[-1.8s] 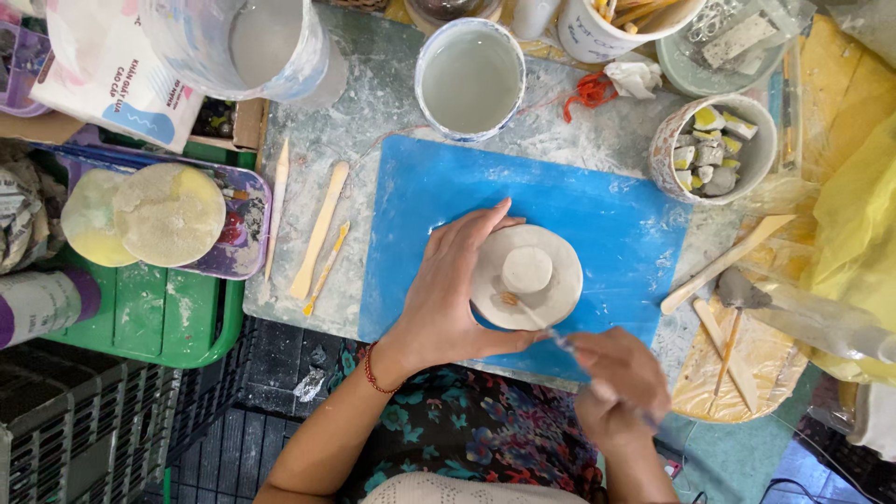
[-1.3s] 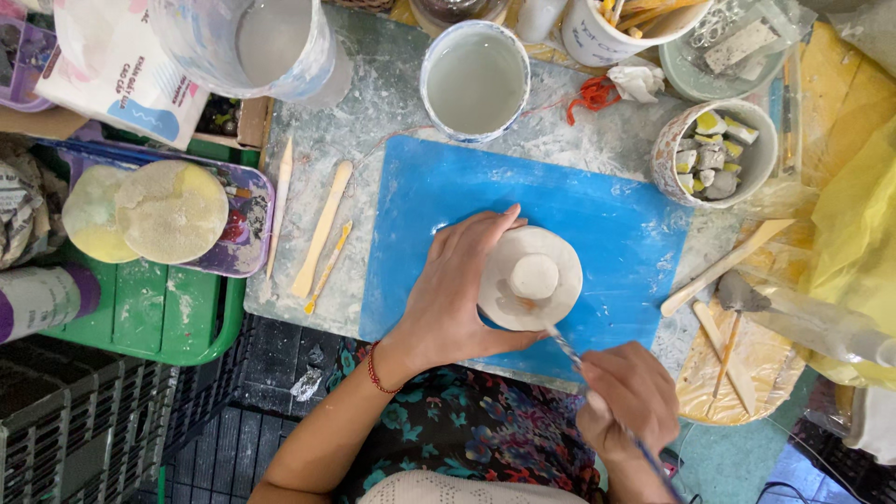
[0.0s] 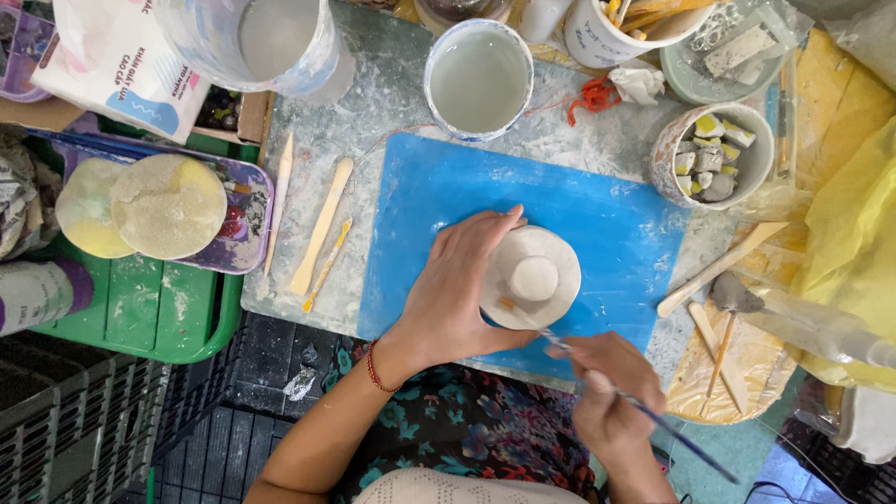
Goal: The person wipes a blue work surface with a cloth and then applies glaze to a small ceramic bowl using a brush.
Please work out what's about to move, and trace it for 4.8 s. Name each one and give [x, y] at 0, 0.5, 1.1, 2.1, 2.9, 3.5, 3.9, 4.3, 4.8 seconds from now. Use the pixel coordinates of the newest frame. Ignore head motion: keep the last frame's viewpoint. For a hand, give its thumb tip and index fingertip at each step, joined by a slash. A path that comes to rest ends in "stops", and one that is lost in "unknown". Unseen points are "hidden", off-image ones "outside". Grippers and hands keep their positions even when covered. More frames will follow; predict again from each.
small pale clay bowl with a knob-like foot: [531, 277] [526, 290] [531, 306] [486, 315] [479, 304] stops
blue-handled paintbrush: [609, 386] [733, 375] [617, 415] [604, 141] [594, 412] [595, 414] [588, 410] [599, 410] [585, 410]
left hand: [541, 335]/[518, 211] [532, 357]/[507, 206] [538, 372]/[491, 243] [517, 366]/[408, 300] [522, 338]/[402, 302] [519, 338]/[406, 301] [520, 340]/[409, 296] [522, 340]/[412, 298] [522, 340]/[418, 299]
right hand: [598, 375]/[595, 357] [761, 378]/[731, 359] [645, 450]/[628, 409] [563, 134]/[564, 129] [609, 394]/[636, 394] [611, 397]/[632, 392] [606, 414]/[623, 398] [613, 405]/[635, 395] [612, 433]/[623, 399]

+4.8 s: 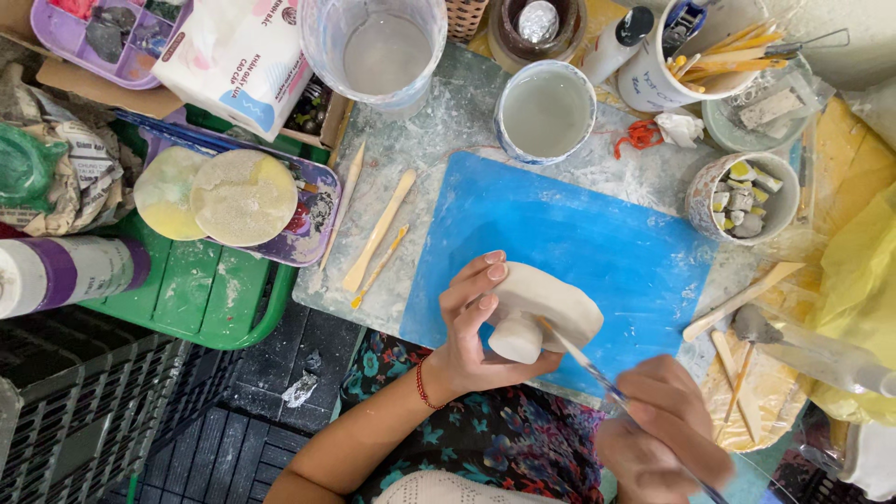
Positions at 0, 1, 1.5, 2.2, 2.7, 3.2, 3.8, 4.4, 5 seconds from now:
small pale clay bowl with a knob-like foot: [540, 311] [552, 311] [552, 304] [561, 309] [569, 309] [589, 311] [589, 317] [583, 305] [574, 291]
blue-handled paintbrush: [634, 413] [674, 184] [755, 338] [681, 404] [712, 402] [746, 329] [754, 345] [636, 424] [579, 411]
left hand: [563, 350]/[494, 297] [568, 346]/[517, 297] [567, 341]/[516, 292] [570, 347]/[532, 300] [573, 353]/[549, 299] [581, 364]/[599, 308] [587, 361]/[597, 314] [580, 358]/[585, 303] [584, 346]/[557, 272]
right hand: [662, 433]/[668, 406] [645, 179]/[642, 162] [793, 335]/[746, 300] [695, 402]/[691, 366] [731, 399]/[717, 364] [761, 325]/[737, 321] [695, 328]/[693, 316] [597, 390]/[610, 385] [555, 412]/[571, 396]

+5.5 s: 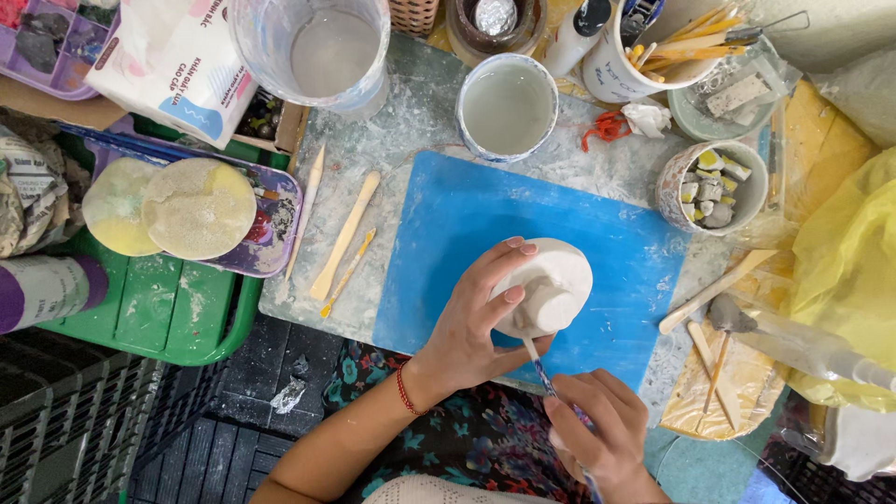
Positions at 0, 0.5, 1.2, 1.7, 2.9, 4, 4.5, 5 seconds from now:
small pale clay bowl with a knob-like foot: [542, 288] [547, 311] [540, 308] [539, 310] [538, 311] [538, 305] stops
blue-handled paintbrush: [563, 416] [690, 396] [725, 378] [606, 150] [658, 390] [705, 405] [682, 395] [687, 402]
left hand: [554, 343]/[524, 289] [553, 368]/[512, 320] [552, 366]/[501, 309] [553, 365]/[502, 313] [553, 369]/[502, 312] [552, 363]/[497, 303] [550, 361]/[494, 299] [552, 357]/[493, 284]
right hand: [552, 412]/[559, 404] [703, 398]/[701, 366] [753, 380]/[754, 353] [568, 145]/[568, 141] [655, 397]/[661, 369] [717, 399]/[716, 375] [708, 411]/[711, 382] [714, 420]/[710, 378]

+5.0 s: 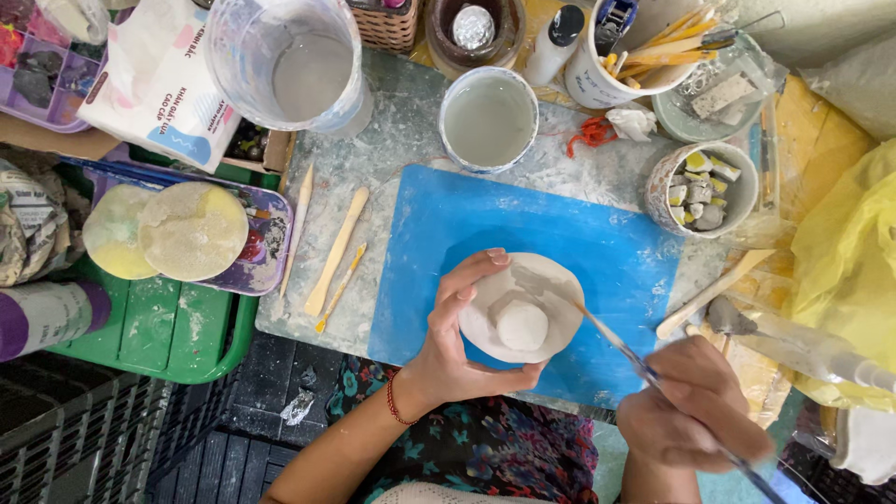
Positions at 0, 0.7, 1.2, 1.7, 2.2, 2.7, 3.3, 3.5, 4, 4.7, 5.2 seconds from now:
blue-handled paintbrush: [675, 400] [648, 396] [668, 407] [692, 406] [683, 403] [599, 184] [698, 380] [688, 395] [642, 416] [606, 407] [615, 409]
left hand: [543, 360]/[475, 290] [541, 362]/[475, 270] [541, 356]/[495, 272] [540, 358]/[501, 283] [542, 359]/[491, 284] [536, 354]/[488, 275] [534, 350]/[471, 268] [535, 352]/[473, 271] [537, 368]/[482, 281] [539, 366]/[482, 291] [539, 363]/[482, 293]
right hand: [700, 417]/[698, 375] [656, 396]/[681, 392] [698, 413]/[678, 380] [709, 403]/[709, 380] [691, 406]/[710, 396] [576, 179]/[570, 163] [675, 369]/[685, 339] [685, 386]/[697, 353] [648, 386]/[629, 384] [601, 411]/[617, 398] [613, 409]/[627, 395]

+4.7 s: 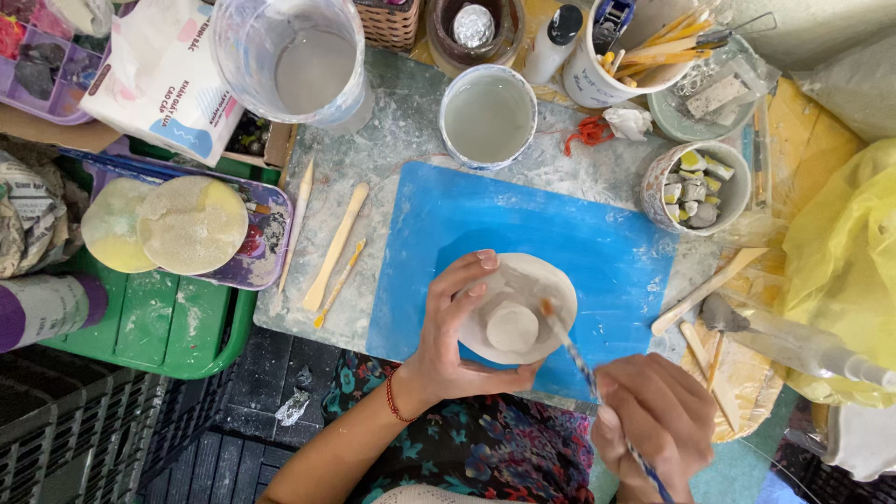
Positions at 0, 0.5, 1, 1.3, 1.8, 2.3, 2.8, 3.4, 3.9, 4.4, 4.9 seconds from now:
small pale clay bowl with a knob-like foot: [515, 308] [514, 309] [513, 307] [513, 306] [514, 306] [520, 309] [529, 326] [534, 329] [519, 315] [540, 331] [562, 362]
blue-handled paintbrush: [608, 405] [616, 407] [626, 411] [627, 422] [629, 411] [630, 408] [679, 403] [684, 399] [690, 349] [629, 348] [645, 346]
left hand: [539, 365]/[485, 289] [540, 362]/[485, 291] [539, 357]/[486, 288] [540, 354]/[485, 286] [539, 352]/[482, 285] [540, 363]/[495, 295] [542, 386]/[519, 332] [546, 386]/[521, 328] [535, 380]/[473, 248] [550, 392]/[486, 263] [560, 456]/[507, 270]
right hand: [603, 409]/[618, 397] [614, 407]/[628, 394] [630, 404]/[648, 395] [628, 419]/[650, 416] [639, 420]/[658, 410] [629, 406]/[633, 393] [696, 406]/[696, 377] [670, 369]/[682, 365] [689, 381]/[677, 357] [571, 350]/[614, 332] [618, 358]/[619, 326]

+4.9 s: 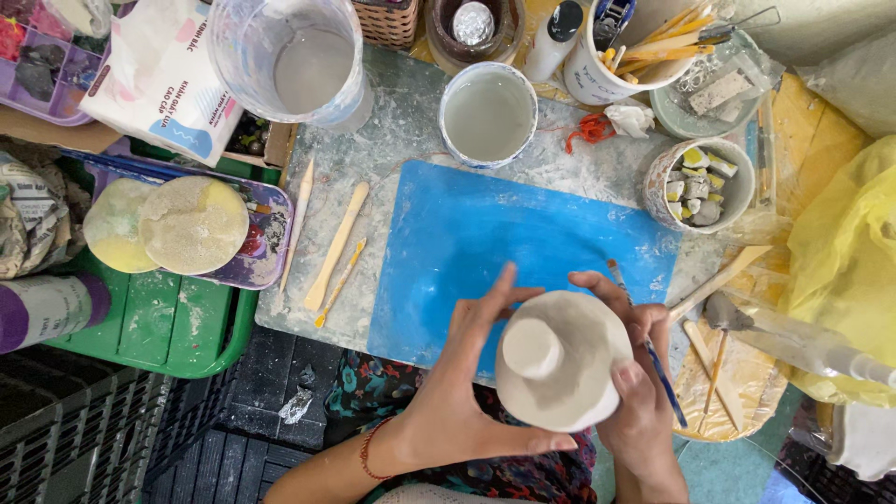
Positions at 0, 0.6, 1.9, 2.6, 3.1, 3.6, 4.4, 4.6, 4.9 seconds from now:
small pale clay bowl with a knob-like foot: [563, 360] [531, 347] [480, 312] [471, 302] [471, 298] [473, 293] [490, 288] [493, 289] [503, 302]
blue-handled paintbrush: [647, 343] [664, 300] [588, 404] [562, 409] [549, 403] [574, 404] [605, 401] [610, 403] [616, 406]
left hand: [561, 454]/[507, 267] [558, 410]/[495, 292] [531, 347]/[437, 280] [528, 341]/[422, 260] [526, 336]/[421, 256] [526, 335]/[424, 249] [526, 332]/[436, 242] [530, 336]/[436, 243] [539, 357]/[447, 242]
right hand: [619, 355]/[621, 323] [671, 349]/[643, 313] [598, 409]/[609, 395] [563, 400]/[568, 400] [552, 408]/[571, 403] [585, 391]/[570, 393] [610, 403]/[593, 375] [612, 398]/[642, 367] [654, 412]/[660, 389]

